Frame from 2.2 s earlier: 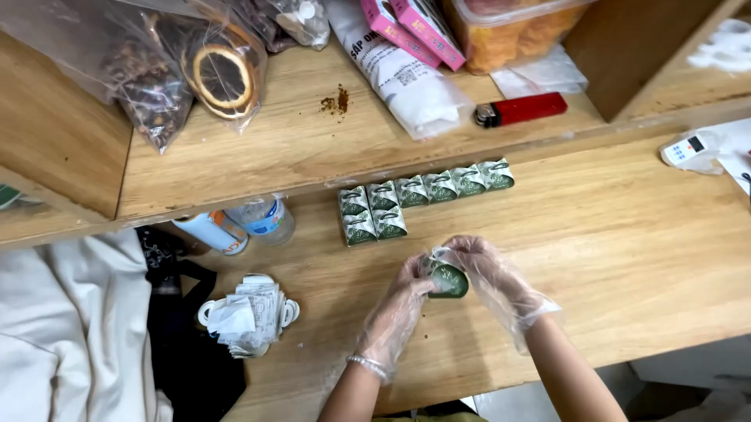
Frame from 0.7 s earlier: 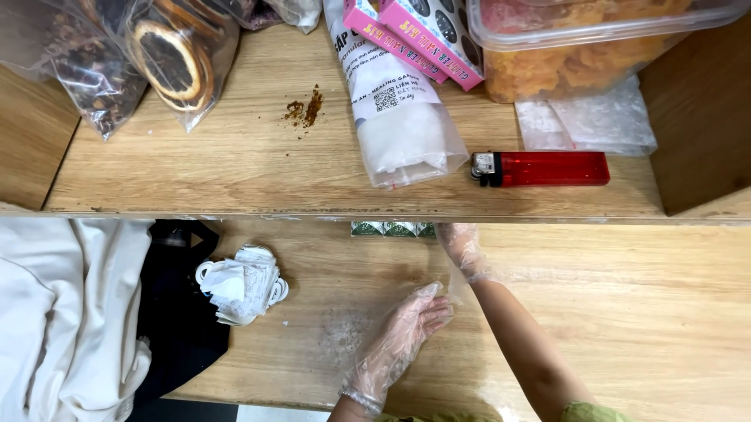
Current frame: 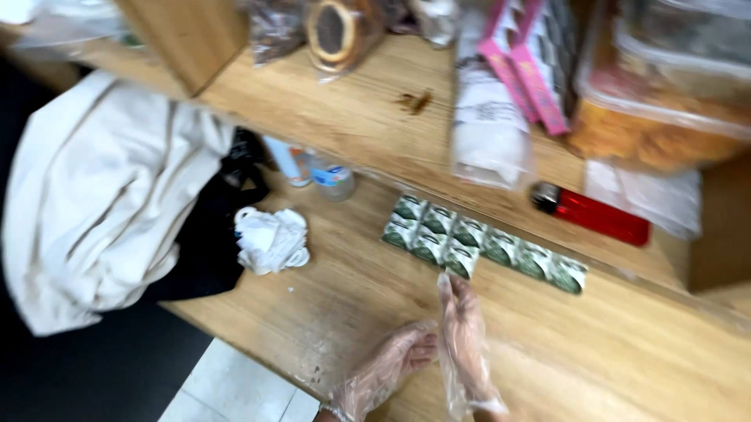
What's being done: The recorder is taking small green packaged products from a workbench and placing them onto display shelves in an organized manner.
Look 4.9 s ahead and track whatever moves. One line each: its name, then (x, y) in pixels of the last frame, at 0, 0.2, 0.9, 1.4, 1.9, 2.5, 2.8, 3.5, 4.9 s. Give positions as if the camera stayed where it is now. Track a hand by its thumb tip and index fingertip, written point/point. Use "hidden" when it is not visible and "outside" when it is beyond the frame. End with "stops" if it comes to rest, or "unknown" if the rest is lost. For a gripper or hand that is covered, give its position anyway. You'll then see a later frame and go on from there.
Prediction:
left hand: (423, 329)/(433, 329) (387, 334)/(401, 334) outside outside outside unknown
right hand: (442, 284)/(445, 276) (396, 291)/(393, 292) (147, 409)/(148, 400) outside outside unknown

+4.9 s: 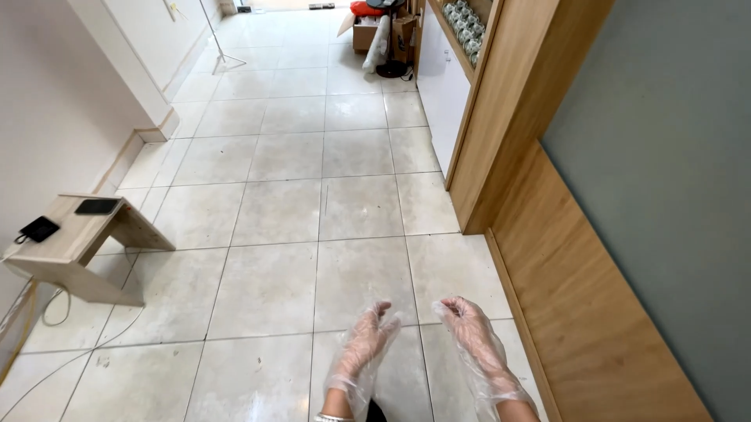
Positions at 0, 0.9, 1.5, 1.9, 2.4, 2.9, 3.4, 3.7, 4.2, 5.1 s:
green and white leaf-print gift box: hidden hidden outside outside outside outside outside outside outside (398, 51)
left hand: (397, 320)/(386, 304) (384, 94)/(380, 93) (413, 28)/(411, 29) outside outside outside outside outside outside outside/(409, 1)
right hand: (438, 308)/(442, 307) (416, 87)/(418, 96) (429, 19)/(429, 26) outside outside outside outside outside outside (402, 62)/(408, 59)

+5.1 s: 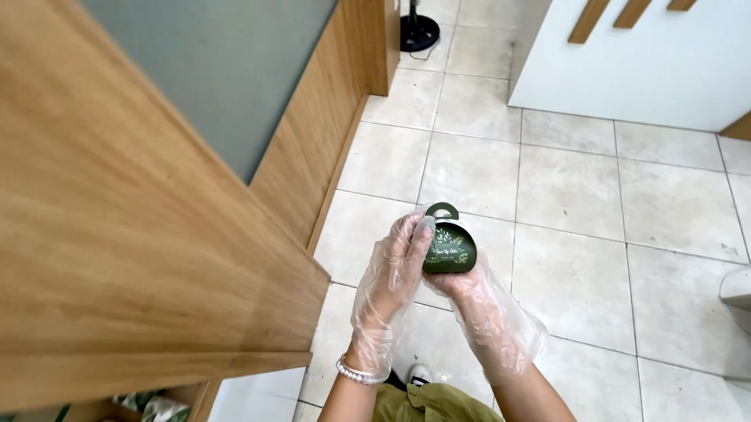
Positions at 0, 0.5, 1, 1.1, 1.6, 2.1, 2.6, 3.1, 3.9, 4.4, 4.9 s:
green and white leaf-print gift box: (447, 244) (458, 99) (471, 2) outside outside outside outside outside outside outside outside
left hand: (429, 224)/(434, 216) (440, 39)/(448, 47) outside outside outside outside outside outside outside outside outside
right hand: (443, 224)/(433, 219) (456, 97)/(451, 93) (473, 15)/(467, 9) (478, 2)/outside outside outside outside outside outside outside outside

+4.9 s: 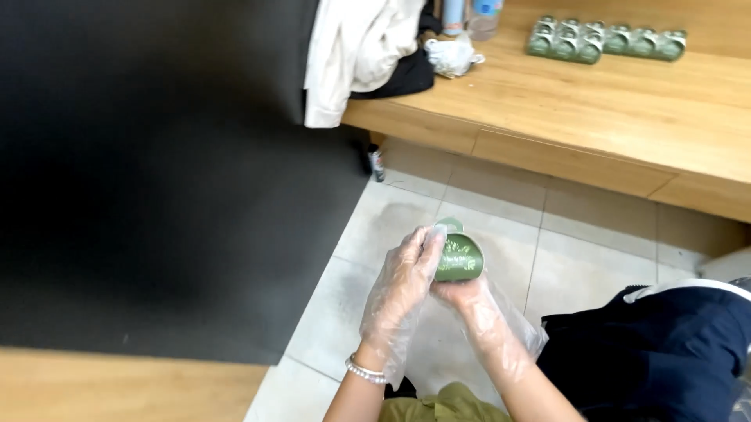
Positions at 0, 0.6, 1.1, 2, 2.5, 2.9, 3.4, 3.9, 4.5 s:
green and white leaf-print gift box: (456, 254) (533, 143) (607, 81) (657, 25) (638, 33) (623, 44) stops
left hand: (440, 236)/(438, 230) (528, 103)/(531, 100) (613, 35)/(613, 41) (652, 22)/outside (642, 36)/(631, 49) (610, 63)/(628, 49) (624, 53)/(634, 41) (638, 36)/(615, 48) (550, 57)/(535, 55)
right hand: (450, 237)/(440, 231) (530, 142)/(522, 134) (614, 87)/(601, 82) (672, 14)/(667, 18) (650, 23)/(647, 24) (631, 38)/(627, 39) (632, 36)/(631, 40) (654, 10)/(652, 11) (540, 64)/(532, 66)

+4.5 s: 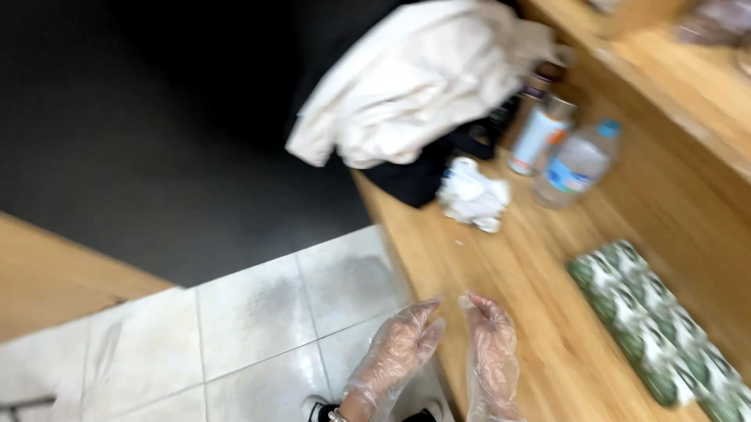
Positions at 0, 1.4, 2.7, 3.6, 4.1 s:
left hand: (435, 322)/(433, 299) outside unknown
right hand: (468, 308)/(469, 299) outside unknown

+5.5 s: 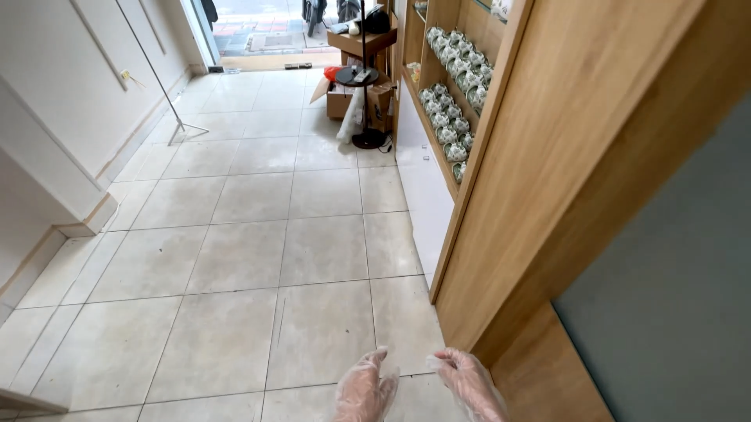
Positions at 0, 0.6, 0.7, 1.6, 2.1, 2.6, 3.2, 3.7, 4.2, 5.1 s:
green and white leaf-print gift box: (501, 9) (501, 9) (501, 9) (501, 9) (501, 9) outside (417, 54) (321, 166) (289, 272) outside
left hand: (390, 378)/(381, 350) (380, 210)/(379, 195) (383, 183)/(384, 169) (462, 4)/outside outside outside (417, 24)/(421, 21) (318, 114)/(327, 132) (284, 209)/(296, 257) unknown
right hand: (432, 363)/(435, 357) (402, 216)/(406, 219) (403, 200)/(406, 203) (492, 80)/(493, 86) (519, 62)/(527, 65) (499, 12)/(505, 4) (432, 70)/(444, 63) (317, 200)/(333, 194) (273, 306)/(300, 308) unknown

